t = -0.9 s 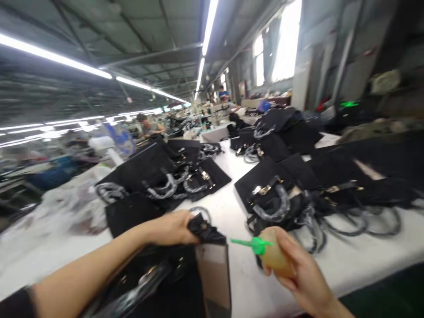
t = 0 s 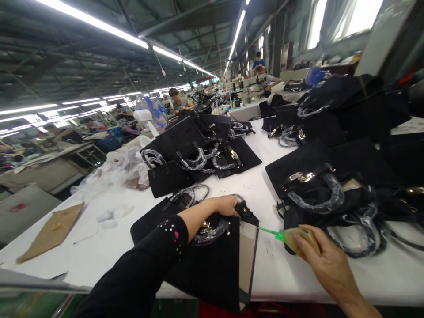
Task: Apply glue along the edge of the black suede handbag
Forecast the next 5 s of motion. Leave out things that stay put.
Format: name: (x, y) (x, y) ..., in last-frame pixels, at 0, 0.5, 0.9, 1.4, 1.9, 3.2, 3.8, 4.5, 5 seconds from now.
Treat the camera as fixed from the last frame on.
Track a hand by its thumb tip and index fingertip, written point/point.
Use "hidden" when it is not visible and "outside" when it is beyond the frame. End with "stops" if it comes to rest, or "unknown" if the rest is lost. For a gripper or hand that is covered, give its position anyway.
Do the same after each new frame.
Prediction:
glue squeeze bottle with green nozzle: (299, 240) (292, 239) (293, 237) (290, 233) (292, 236) (291, 242) (292, 246) (292, 270) (293, 269)
right hand: (299, 237)/(300, 230) (290, 234)/(290, 231) (290, 230)/(289, 225) (290, 228)/(290, 226) (291, 233)/(291, 232) (289, 240)/(287, 236) (291, 245)/(288, 238) (289, 263)/(284, 259) (290, 269)/(287, 263)

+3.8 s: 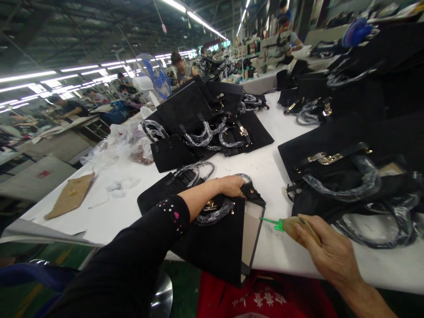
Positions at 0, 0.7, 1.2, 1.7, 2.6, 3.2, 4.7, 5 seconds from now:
black suede handbag with beige side panel: (219, 231) (220, 230) (219, 231) (218, 229) (215, 225) (222, 207) (225, 208) (225, 210)
glue squeeze bottle with green nozzle: (300, 230) (298, 252) (298, 251) (294, 269) (301, 259) (304, 229) (301, 219) (304, 226)
right hand: (300, 229)/(297, 221) (295, 246)/(290, 241) (296, 251)/(292, 245) (292, 264)/(287, 260) (299, 255)/(295, 255) (303, 227)/(301, 218) (298, 211)/(306, 221) (301, 218)/(310, 230)

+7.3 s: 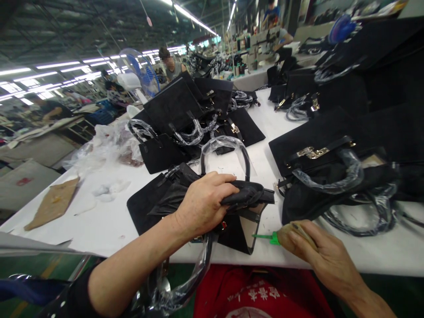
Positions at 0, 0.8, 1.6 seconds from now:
black suede handbag with beige side panel: (213, 219) (213, 222) (211, 232)
glue squeeze bottle with green nozzle: (294, 238) (293, 242) (292, 251)
left hand: (226, 197)/(238, 194) (223, 205)/(236, 203) (218, 230)/(236, 230)
right hand: (292, 232)/(290, 230) (292, 237)/(288, 233) (290, 243)/(288, 245)

